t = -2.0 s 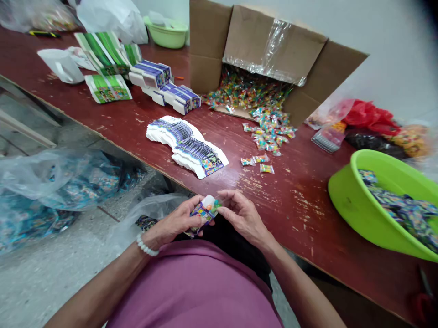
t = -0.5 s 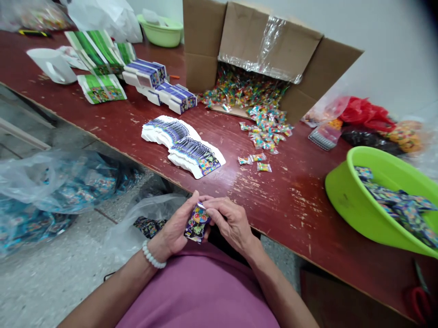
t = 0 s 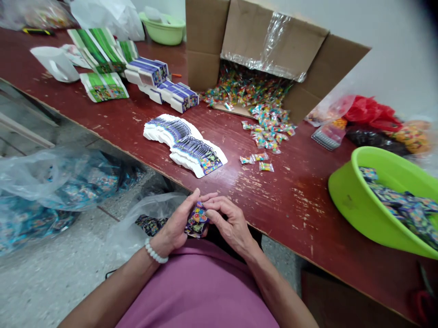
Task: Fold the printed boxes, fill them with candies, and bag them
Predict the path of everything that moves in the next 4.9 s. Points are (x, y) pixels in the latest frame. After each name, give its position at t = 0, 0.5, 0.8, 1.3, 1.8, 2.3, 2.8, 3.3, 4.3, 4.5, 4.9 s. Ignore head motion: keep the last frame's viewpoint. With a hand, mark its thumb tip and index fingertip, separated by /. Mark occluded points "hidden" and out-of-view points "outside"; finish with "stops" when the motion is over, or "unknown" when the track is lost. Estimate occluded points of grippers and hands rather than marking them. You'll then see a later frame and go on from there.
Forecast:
purple printed candy box: (196, 220) (164, 220) hidden hidden hidden hidden hidden hidden hidden hidden hidden
purple printed candy box: (211, 163) (211, 163) (209, 161) (200, 192) (208, 208) (212, 202) (209, 212) (204, 215) (209, 213) (206, 214) (207, 210)
left hand: (202, 190)/(218, 195) (169, 202)/(170, 198) (158, 199)/(159, 194) (186, 187)/(199, 189) (217, 217)/(220, 217) (212, 202)/(201, 181) (211, 202)/(211, 196) (204, 194)/(213, 202) (209, 192)/(220, 205) (212, 193)/(221, 199) (210, 192)/(218, 194)
right hand: (207, 212)/(202, 212) (216, 165)/(224, 157) (208, 165)/(224, 161) (221, 175)/(222, 174) (216, 196)/(212, 182) (217, 191)/(222, 180) (218, 196)/(218, 190) (214, 198)/(212, 202) (216, 197)/(218, 200) (215, 199)/(219, 204) (215, 201)/(210, 199)

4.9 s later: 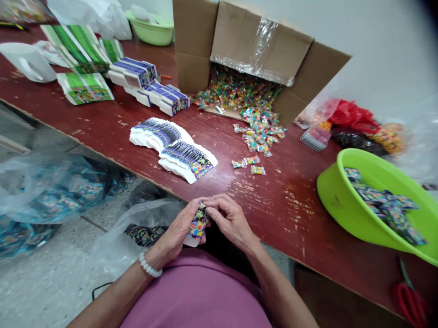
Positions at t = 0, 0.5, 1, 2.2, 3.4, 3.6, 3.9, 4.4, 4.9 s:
purple printed candy box: (198, 224) (175, 238) (184, 220) (195, 233) (193, 235) (192, 236) (191, 238) (187, 235) (143, 224)
yellow wrapped candy: (258, 170) (254, 172) (233, 193) hidden hidden hidden hidden hidden hidden
left hand: (202, 201)/(211, 202) (180, 238)/(178, 232) (185, 228)/(184, 220) (202, 214)/(208, 221) (194, 205)/(209, 220) (197, 207)/(205, 223) (197, 211)/(204, 226) (191, 213)/(198, 212) (147, 196)/(154, 195)
right hand: (207, 211)/(202, 210) (253, 171)/(259, 171) (239, 191)/(239, 189) (207, 221)/(201, 211) (196, 215)/(199, 219) (196, 217)/(199, 222) (197, 217)/(199, 224) (180, 253)/(184, 219) (147, 234)/(150, 192)

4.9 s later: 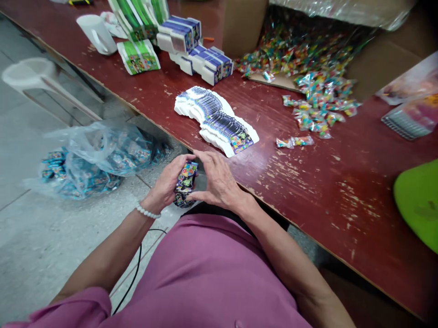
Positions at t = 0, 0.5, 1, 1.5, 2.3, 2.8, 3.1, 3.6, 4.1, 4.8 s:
purple printed candy box: (241, 140) (241, 140) (238, 140) (245, 157) (246, 176) (253, 180) (253, 193) (243, 192) (247, 191) (224, 204)
left hand: (190, 158)/(194, 158) (212, 158)/(214, 147) (232, 152)/(228, 133) (239, 156)/(237, 147) (259, 182)/(253, 184) (252, 181)/(247, 161) (256, 183)/(254, 180) (245, 169)/(253, 180) (250, 169)/(255, 178) (228, 205)/(227, 196)
right hand: (188, 191)/(192, 155) (245, 144)/(254, 133) (241, 140)/(257, 134) (262, 150)/(263, 150) (257, 169)/(253, 175) (264, 167)/(260, 169) (264, 177)/(263, 166) (256, 176)/(251, 180) (256, 172)/(253, 176) (276, 141)/(278, 139)

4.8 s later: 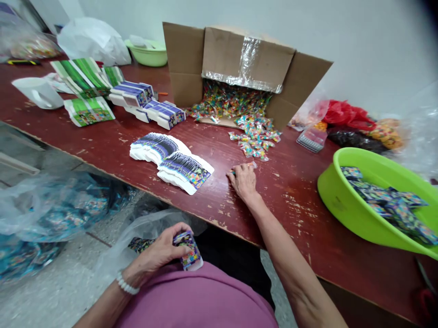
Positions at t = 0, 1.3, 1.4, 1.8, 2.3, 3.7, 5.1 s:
purple printed candy box: (188, 250) (194, 232) (194, 232) (194, 239) (193, 240) hidden hidden
purple printed candy box: (198, 177) (198, 177) (198, 177) (198, 177) (198, 177) (202, 191) (203, 224)
left hand: (193, 250)/(192, 238) (194, 209)/(208, 220) (196, 211)/(208, 219) (197, 208)/(208, 221) (194, 208)/(212, 211) (161, 207)/(164, 197) (205, 216)/(202, 204)
right hand: (230, 173)/(231, 170) (212, 212)/(206, 211) (209, 215)/(209, 203) (204, 221)/(200, 224) (199, 224)/(200, 226) (215, 175)/(217, 175) (213, 204)/(209, 206)

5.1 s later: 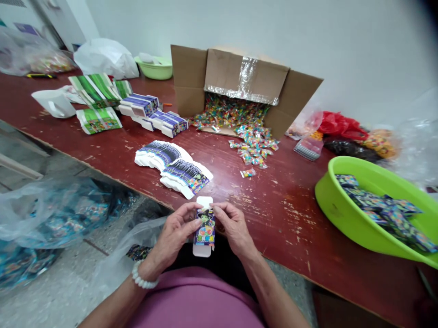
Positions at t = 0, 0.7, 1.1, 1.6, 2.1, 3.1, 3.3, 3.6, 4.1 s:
purple printed candy box: (205, 228) (201, 233) (204, 233) (203, 235) (195, 247) (191, 239) (191, 241) (191, 245) (192, 247)
colorful wrapped candy: (248, 173) (248, 173) (248, 173) (248, 173) (237, 185) (200, 226) hidden hidden hidden
left hand: (206, 220)/(204, 208) (204, 210)/(211, 225) (208, 209)/(216, 221) (209, 210)/(218, 213) (204, 245)/(203, 231) (195, 231)/(202, 230) (192, 221)/(204, 231) (196, 224)/(206, 229) (198, 220)/(206, 230)
right hand: (214, 208)/(210, 210) (210, 215)/(210, 218) (211, 216)/(214, 216) (211, 222)/(206, 219) unknown

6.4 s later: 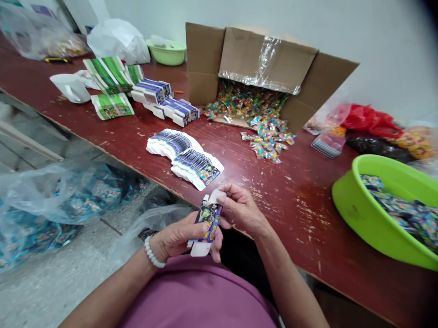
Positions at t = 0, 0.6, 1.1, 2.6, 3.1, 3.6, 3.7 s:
purple printed candy box: (207, 223) (214, 209) (210, 221) (208, 217) (189, 245) (192, 230) (194, 228)
left hand: (213, 230)/(226, 230) (221, 214)/(216, 203) (213, 211)/(213, 202) (214, 205)/(218, 203) (189, 243)/(195, 229) (193, 230)/(193, 223) (196, 229)/(199, 220)
right hand: (218, 198)/(216, 196) (220, 200)/(219, 201) (221, 201)/(220, 206) (229, 192)/(225, 188) (251, 160)/(248, 157) (252, 188)/(249, 187) (256, 187)/(254, 184)

